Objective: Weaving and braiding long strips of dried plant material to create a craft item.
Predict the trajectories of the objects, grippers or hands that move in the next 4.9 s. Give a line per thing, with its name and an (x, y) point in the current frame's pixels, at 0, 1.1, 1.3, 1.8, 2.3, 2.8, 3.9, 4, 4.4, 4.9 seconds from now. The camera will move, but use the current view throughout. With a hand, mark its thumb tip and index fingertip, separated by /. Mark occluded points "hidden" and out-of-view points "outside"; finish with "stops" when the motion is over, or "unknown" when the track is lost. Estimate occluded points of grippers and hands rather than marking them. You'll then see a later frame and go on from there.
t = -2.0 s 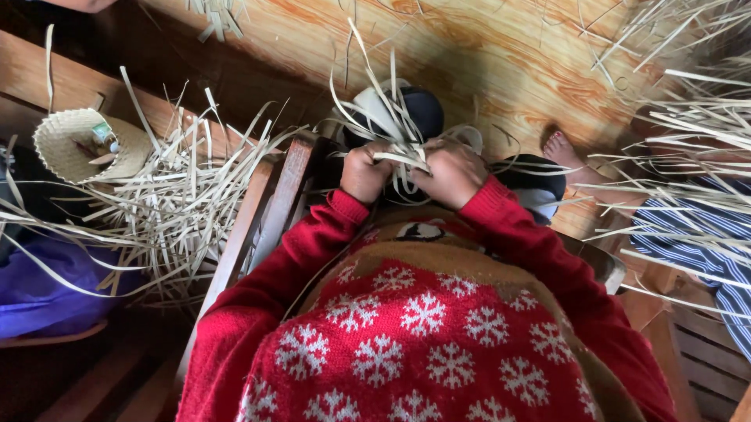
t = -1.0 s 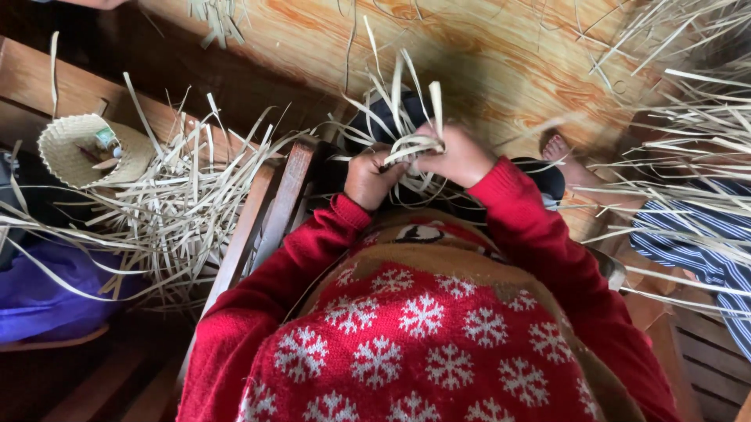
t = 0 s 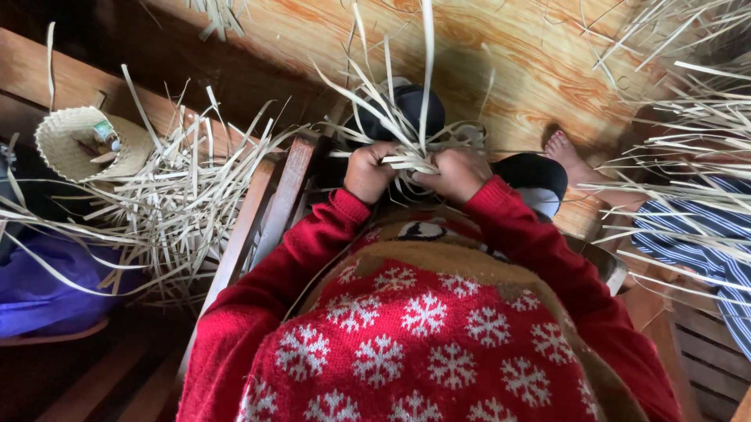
partly woven bundle of dried plant strips: (410, 157) (415, 140) (411, 142) (412, 160) (414, 149) (411, 152) (413, 154) (413, 150) (410, 155) (408, 155)
right hand: (411, 179)/(438, 178) (421, 153)/(418, 125) (408, 159)/(417, 142) (403, 191)/(420, 180) (419, 175)/(440, 167) (421, 176)/(437, 167) (421, 179)/(450, 179) (417, 168)/(442, 166) (414, 171)/(430, 166) (419, 165)/(430, 158)

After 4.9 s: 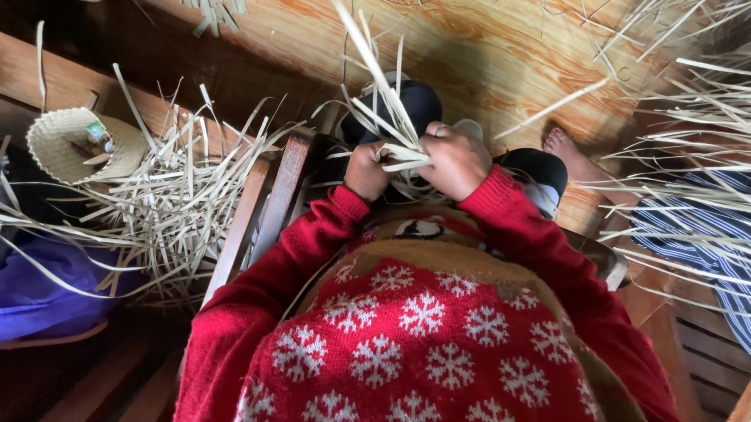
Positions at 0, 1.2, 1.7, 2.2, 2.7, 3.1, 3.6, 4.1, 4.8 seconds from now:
partly woven bundle of dried plant strips: (406, 154) (409, 153) (423, 136) (425, 118) (410, 139) (397, 131) (403, 146) stops
left hand: (408, 161)/(405, 158) (407, 156)/(401, 151) (414, 133)/(416, 119) (412, 117)/(408, 103) (303, 6)/outside (387, 154)/(391, 160) (372, 115)/(354, 98) (406, 171)/(399, 153) (389, 147)/(394, 141)
right hand: (418, 164)/(429, 157) (419, 168)/(431, 161) (445, 164)/(462, 131) (405, 186)/(429, 173) (414, 193)/(430, 165) (406, 164)/(420, 160) (420, 173)/(410, 168) (423, 178)/(423, 162) (400, 166)/(409, 171)

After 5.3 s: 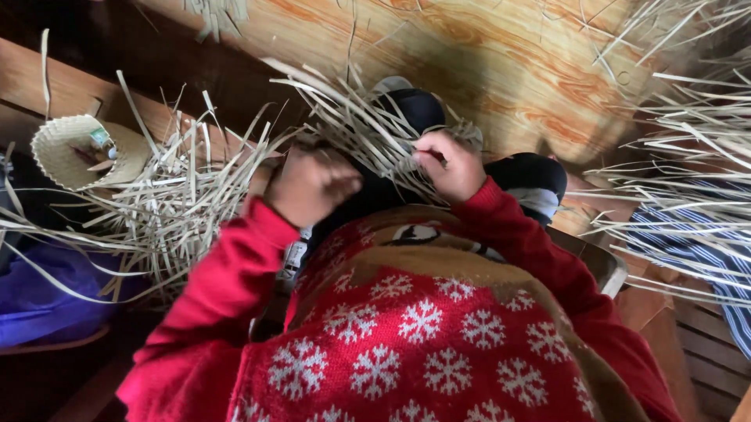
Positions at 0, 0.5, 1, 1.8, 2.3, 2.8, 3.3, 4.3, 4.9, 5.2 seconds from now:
partly woven bundle of dried plant strips: (397, 155) (406, 148) (403, 149) (390, 146) (401, 155) (413, 147) (403, 152) (392, 158) (396, 182) (402, 186)
left hand: (357, 179)/(359, 172) (410, 169)/(404, 157) (405, 156)/(400, 146) (397, 144)/(393, 141) (379, 101)/(324, 50) (402, 152)/(404, 152) (359, 146)/(339, 126) (392, 129)/(395, 104) (387, 171)/(400, 158) (382, 171)/(388, 166)
right hand: (412, 152)/(414, 149) (405, 185)/(404, 189) (423, 152)/(418, 150) (402, 159)/(400, 160) (414, 155)/(413, 157) (416, 152)/(419, 152) (416, 153)/(419, 152) (408, 164)/(405, 148) (414, 210)/(423, 199) (443, 214)/(436, 203)

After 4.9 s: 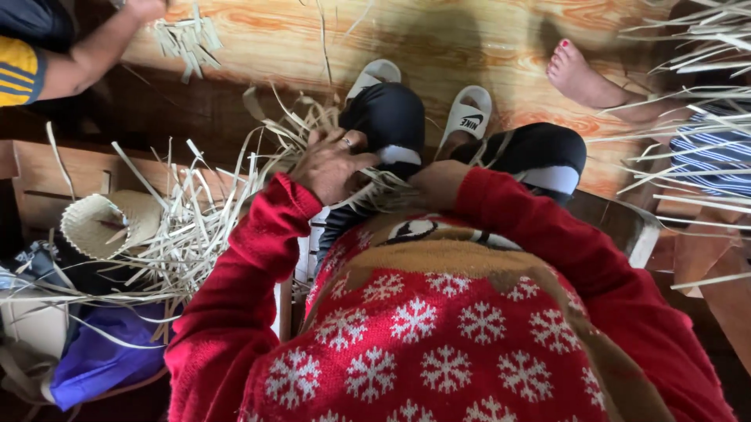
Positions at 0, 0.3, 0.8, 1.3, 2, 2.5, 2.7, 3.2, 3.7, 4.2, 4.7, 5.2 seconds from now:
partly woven bundle of dried plant strips: (381, 185) (391, 185) (410, 174) (394, 174) (384, 171) (385, 174) (371, 173) (380, 175) stops
left hand: (366, 179)/(375, 164) (364, 178)/(368, 172) (369, 159)/(387, 149) (398, 150)/(381, 144) (360, 192)/(349, 188) (369, 187)/(360, 195) (371, 187)/(361, 193) (369, 179)/(358, 192) (372, 183)/(369, 186) (365, 178)/(362, 175) stops
right hand: (410, 207)/(418, 192) (443, 202)/(434, 191) (549, 210)/(556, 198) (399, 198)/(409, 133) (392, 179)/(414, 169) (392, 156)/(390, 143) (367, 171)/(361, 140) (399, 160)/(392, 153) (384, 171)/(386, 170) (397, 169)/(397, 169) (395, 168)/(397, 162) (386, 175)/(392, 164)

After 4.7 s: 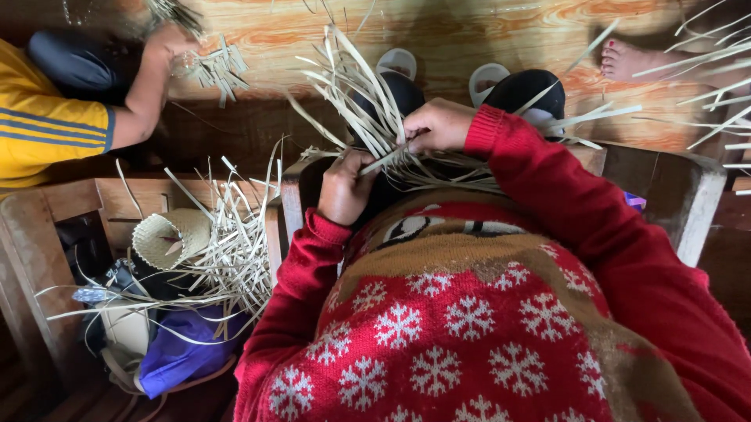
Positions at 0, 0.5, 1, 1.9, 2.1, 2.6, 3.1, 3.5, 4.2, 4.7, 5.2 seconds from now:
partly woven bundle of dried plant strips: (394, 155) (396, 158) (395, 156) (397, 157) (394, 160) (399, 161) (401, 155) (402, 142) (408, 144) (398, 143) (395, 145)
left hand: (378, 168)/(374, 164) (379, 166)/(376, 162) (381, 165)/(379, 163) (364, 168)/(366, 162) (370, 183)/(368, 178) (398, 191)/(399, 184) (364, 156)/(368, 160) (375, 157)/(381, 164) (390, 149)/(397, 157) (412, 162)/(415, 169) (406, 166)/(410, 175)
right hand: (409, 151)/(410, 145) (400, 159)/(405, 148) (391, 159)/(398, 152) (398, 137)/(410, 118) (400, 160)/(410, 150) (399, 170)/(409, 172) (405, 174)/(414, 176) (411, 129)/(422, 125) (422, 141)/(414, 124) (405, 136)/(398, 131) (404, 146)/(398, 139)

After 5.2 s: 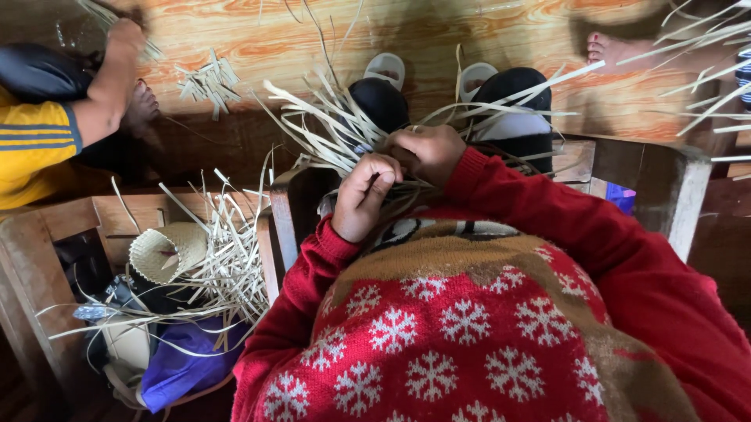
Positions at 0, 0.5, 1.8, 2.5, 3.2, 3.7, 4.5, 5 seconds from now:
partly woven bundle of dried plant strips: (381, 152) (389, 159) (387, 149) (395, 154) (388, 160) (386, 169) (377, 160) (390, 160)
left hand: (391, 173)/(395, 182) (301, 170)/(308, 170) (396, 170)/(378, 158) (377, 175)/(371, 173) (371, 173)/(375, 166) (381, 178)/(368, 180) (382, 181)/(383, 184) (376, 174)/(377, 179)
right hand: (392, 152)/(385, 145) (399, 139)/(393, 138) (394, 141)/(393, 141) (412, 108)/(411, 103) (385, 144)/(369, 119) (397, 161)/(384, 146) (377, 188)/(381, 171) (402, 127)/(386, 125)

